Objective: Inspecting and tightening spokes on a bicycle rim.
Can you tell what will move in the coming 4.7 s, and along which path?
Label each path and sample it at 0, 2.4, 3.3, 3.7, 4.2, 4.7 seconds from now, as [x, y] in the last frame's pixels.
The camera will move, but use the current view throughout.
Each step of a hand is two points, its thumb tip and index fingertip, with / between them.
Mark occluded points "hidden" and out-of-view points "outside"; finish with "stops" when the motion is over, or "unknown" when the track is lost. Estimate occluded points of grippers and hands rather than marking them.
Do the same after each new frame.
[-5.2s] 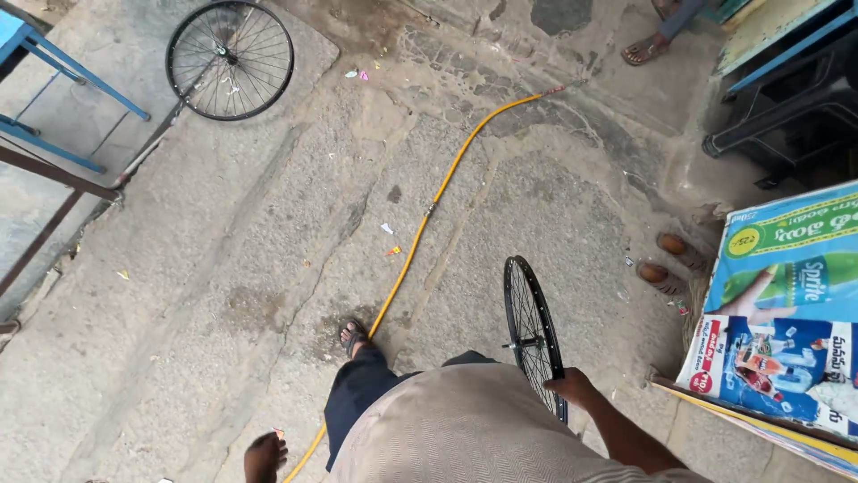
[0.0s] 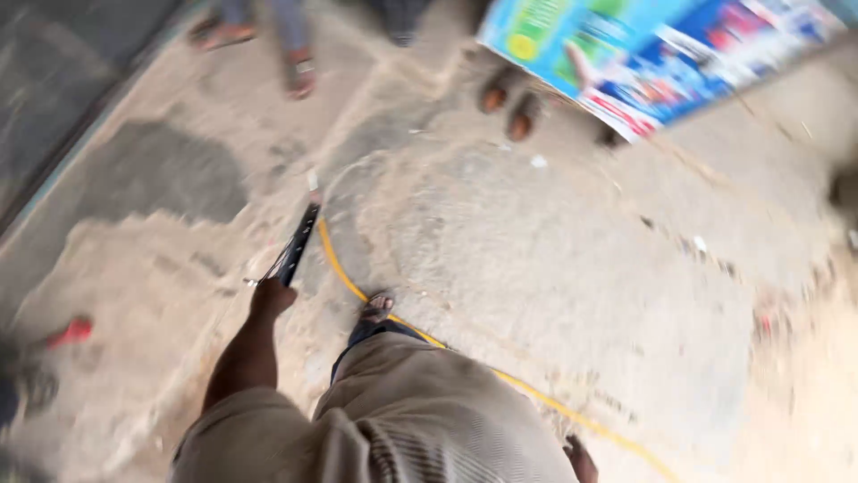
black spoked bicycle wheel: [284, 266] [753, 166] outside outside outside outside
left hand: [293, 291]/[283, 291] [754, 162]/[743, 165] outside outside outside outside

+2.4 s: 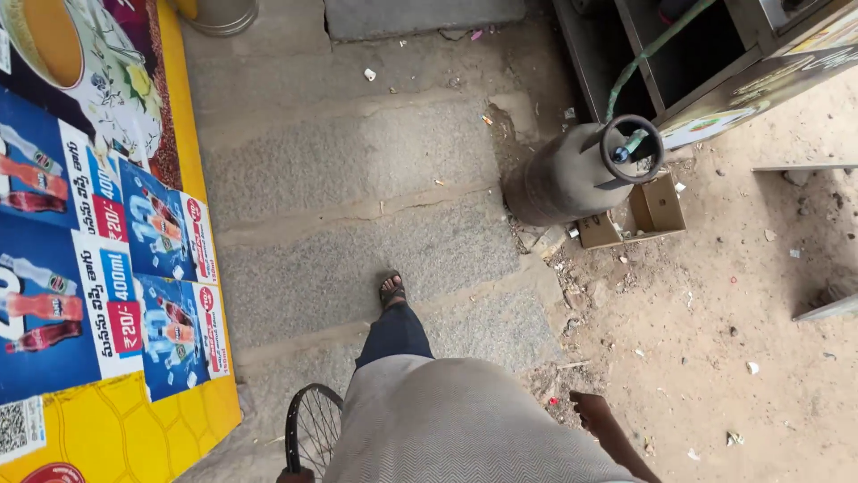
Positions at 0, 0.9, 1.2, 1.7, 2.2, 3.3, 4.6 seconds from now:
black spoked bicycle wheel: [319, 443] [314, 54] outside outside outside outside hidden
left hand: [308, 450]/[304, 457] [287, 51]/[283, 50] outside outside outside outside unknown
right hand: [576, 398]/[577, 409] [559, 104]/[563, 112] [556, 2]/[556, 10] outside outside outside outside

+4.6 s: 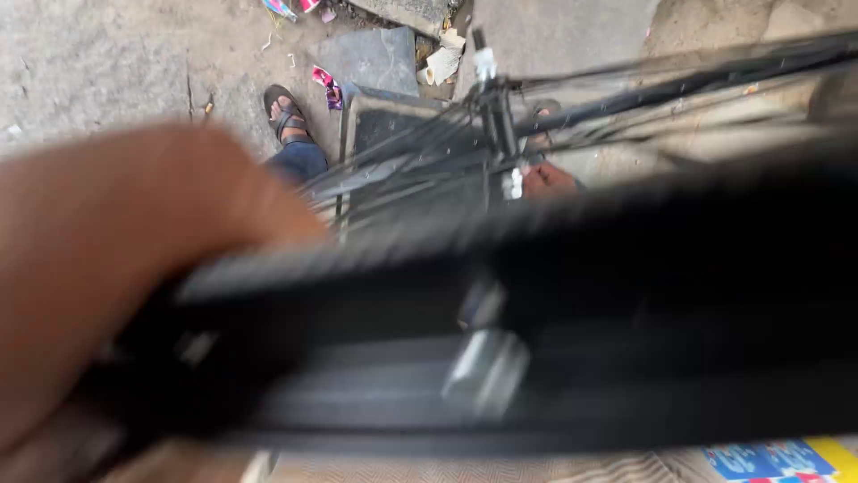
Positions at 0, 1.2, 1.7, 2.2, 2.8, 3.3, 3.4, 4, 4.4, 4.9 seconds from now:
black spoked bicycle wheel: hidden [468, 384] outside outside outside outside outside outside outside outside
right hand: [526, 173]/[521, 182] [473, 268]/[477, 270] outside outside outside outside outside outside outside outside

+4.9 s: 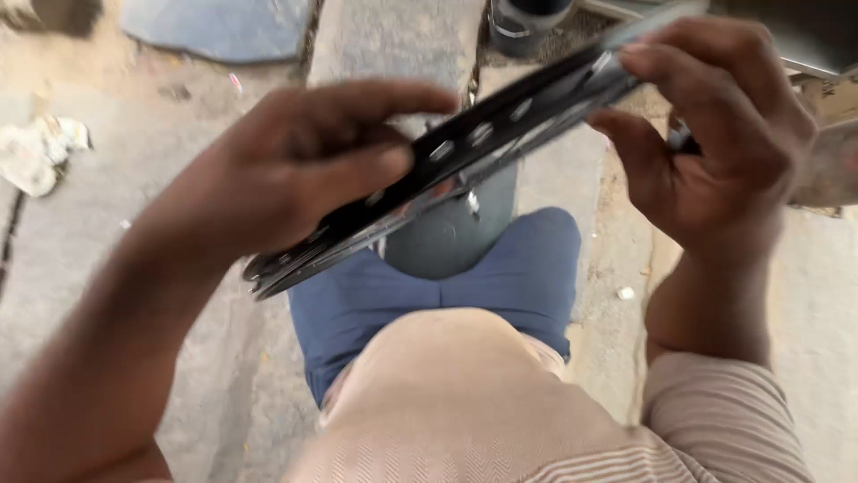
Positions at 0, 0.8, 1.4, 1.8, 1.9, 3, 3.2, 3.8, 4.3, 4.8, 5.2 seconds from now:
black spoked bicycle wheel: [456, 164] [436, 159] [441, 158] [441, 158] [441, 157] [485, 153] [476, 150] [470, 140] [452, 133] stops
round metal spoke wrench: [681, 134] [640, 66] [715, 42] [680, 36] [661, 33] [435, 161] [396, 136] [386, 132] [332, 116] [336, 123] [333, 124]
left hand: [397, 172]/[443, 115] [438, 200]/[464, 182] [353, 235]/[367, 172] [308, 273]/[287, 177] [376, 238]/[337, 106] [338, 196]/[319, 131] [338, 209]/[312, 149] [337, 197]/[309, 131] [294, 173]/[281, 118] [304, 181]/[287, 128] [301, 183]/[288, 134]
right hand: [583, 119]/[626, 63] [575, 23]/outside outside outside outside [410, 180]/[445, 113] [364, 166]/[407, 105] [383, 158]/[384, 104] [315, 115]/[335, 115] [314, 139]/[325, 92] [327, 125]/[339, 93]

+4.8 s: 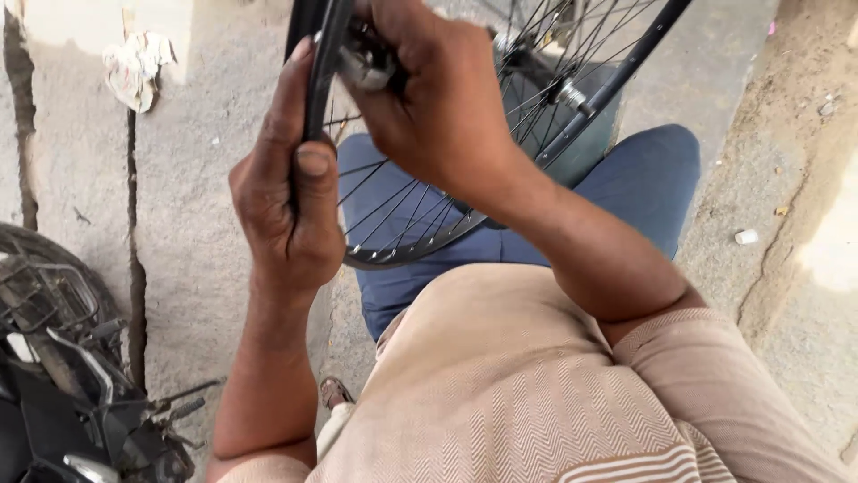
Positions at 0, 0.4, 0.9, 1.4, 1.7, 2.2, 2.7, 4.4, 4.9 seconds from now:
black spoked bicycle wheel: [539, 72] [534, 70] [526, 74] [516, 70] [500, 72] [510, 112] [476, 108] hidden [468, 59]
round metal spoke wrench: [365, 59] [361, 60] [394, 62] [357, 41] [351, 73] [334, 118] [324, 111] [324, 92] [330, 100]
left hand: [319, 150]/[297, 74] [318, 150]/[300, 81] [339, 148]/[316, 81] [331, 149]/[293, 81] [343, 182]/[292, 113] [356, 201]/[306, 156] [364, 201]/[301, 157] unknown
right hand: [337, 84]/[345, 14] [356, 62]/[365, 14] [348, 86]/[365, 8] [362, 63]/[361, 28] [336, 78]/[341, 23] [336, 119]/[323, 92] [335, 136]/[325, 108] [319, 107]/[320, 93] [323, 120]/[323, 107]

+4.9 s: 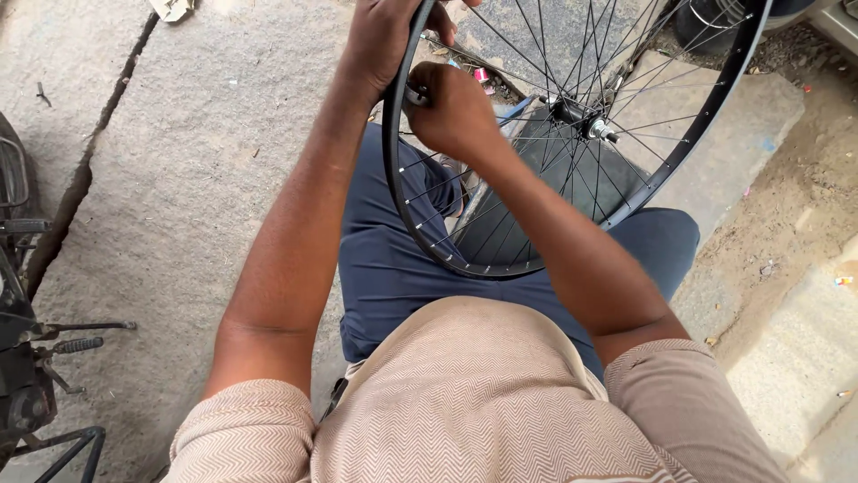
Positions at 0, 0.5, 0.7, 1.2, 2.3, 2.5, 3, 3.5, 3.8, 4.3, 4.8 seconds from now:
black spoked bicycle wheel: [574, 115] [576, 116] [571, 114] [578, 114] [593, 123] [587, 123] [590, 120] [597, 124] [596, 122] [598, 128] [602, 120]
round metal spoke wrench: [417, 95] [414, 96] [413, 92] [417, 95] [431, 109] [422, 109] [428, 94] [435, 108] [432, 105] [432, 114] [437, 96]
right hand: [404, 110]/[406, 98] [407, 98]/[412, 76] [414, 117]/[419, 96] [403, 109]/[411, 79] [415, 115]/[429, 71] [418, 126]/[413, 96] [427, 115]/[417, 86] [419, 126]/[436, 107] [443, 99]/[424, 87] [424, 142]/[416, 119] [429, 123]/[421, 104]

